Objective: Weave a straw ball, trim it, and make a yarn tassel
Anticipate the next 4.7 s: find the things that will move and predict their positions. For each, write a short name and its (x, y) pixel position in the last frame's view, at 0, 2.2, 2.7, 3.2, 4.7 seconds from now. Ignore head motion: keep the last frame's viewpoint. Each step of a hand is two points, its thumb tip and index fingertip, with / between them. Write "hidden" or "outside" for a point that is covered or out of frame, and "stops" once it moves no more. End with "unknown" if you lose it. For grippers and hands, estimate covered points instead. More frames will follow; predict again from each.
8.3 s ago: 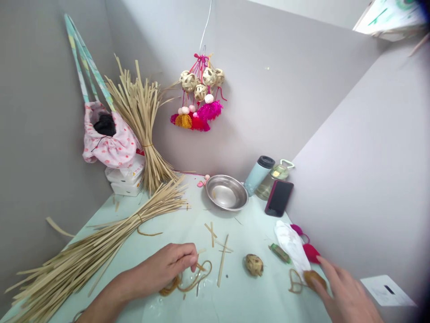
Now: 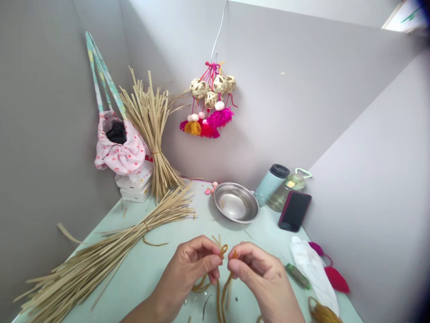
long mustard yarn length: (222, 274) (254, 235) (250, 246) (241, 268) (222, 266)
left hand: (225, 256)/(220, 261) (101, 205)/(117, 205) unknown

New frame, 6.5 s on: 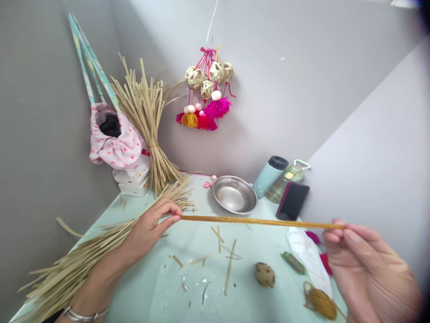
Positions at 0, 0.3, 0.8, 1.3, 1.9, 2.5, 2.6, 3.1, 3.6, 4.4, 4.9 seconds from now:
long mustard yarn length: (255, 222) (253, 228) (225, 220) (213, 238) (225, 254) (223, 248) (227, 243) (237, 234) (236, 232) (216, 224) (229, 237)
left hand: (179, 214)/(180, 219) (170, 222)/(171, 229) (139, 203)/(137, 210) (160, 199)/(162, 204) (226, 253)/(221, 254) (226, 268)/(220, 245) (222, 252)/(217, 246) (213, 236)/(212, 238) (206, 235)/(205, 254) (187, 219)/(188, 213) (210, 247)/(202, 255)
right hand: (342, 232)/(351, 230) (344, 233)/(355, 230) (316, 230)/(325, 232) (263, 243)/(266, 246) (223, 256)/(220, 245) (236, 248)/(237, 246) (247, 242)/(248, 241) (270, 232)/(270, 227) (272, 224)/(271, 226) (251, 235)/(252, 239) (264, 232)/(265, 235)

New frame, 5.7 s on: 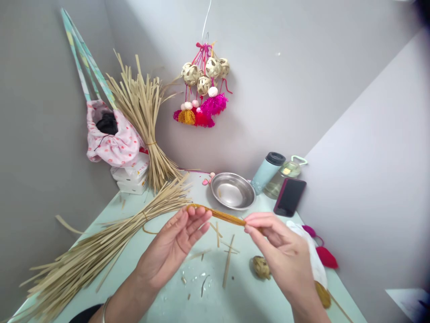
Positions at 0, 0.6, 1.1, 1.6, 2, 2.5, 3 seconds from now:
long mustard yarn length: (222, 215) (217, 239) (218, 244) (217, 245) (215, 245) (215, 245) (210, 236)
left hand: (188, 212)/(193, 213) (221, 250)/(221, 241) (223, 255)/(219, 257) (220, 258)/(223, 260) (219, 256)/(222, 259) (216, 240)/(220, 243) (209, 231)/(212, 234)
right hand: (250, 227)/(249, 230) (233, 241)/(231, 247) (226, 239)/(229, 241) (227, 240)/(230, 243) (225, 241)/(227, 243) (223, 238)/(226, 238) (210, 247)/(213, 236)

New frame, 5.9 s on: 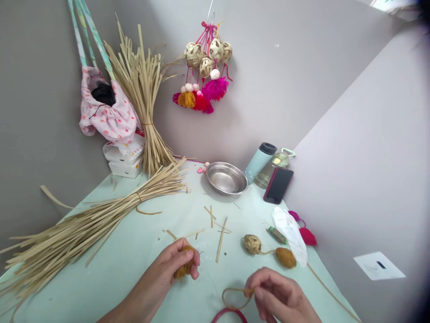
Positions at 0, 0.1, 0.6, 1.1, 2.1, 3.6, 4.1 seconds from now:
long mustard yarn length: (184, 262) (184, 265) (189, 261) (190, 259) (194, 260) (195, 270) (194, 266)
short mustard yarn piece: (235, 296) (236, 293) (191, 283) (191, 276) (208, 287) (207, 292) (207, 291)
left hand: (192, 249)/(195, 263) (193, 250)/(197, 265) (199, 249)/(199, 265) (198, 249)/(196, 258) (202, 257)/(197, 267) (200, 262)/(200, 271) (201, 257)/(201, 269)
right hand: (250, 285)/(250, 295) (251, 277)/(250, 287) (197, 264)/(196, 273) (195, 262)/(197, 258) (203, 260)/(199, 272) (195, 266)/(197, 264) (200, 254)/(202, 260)

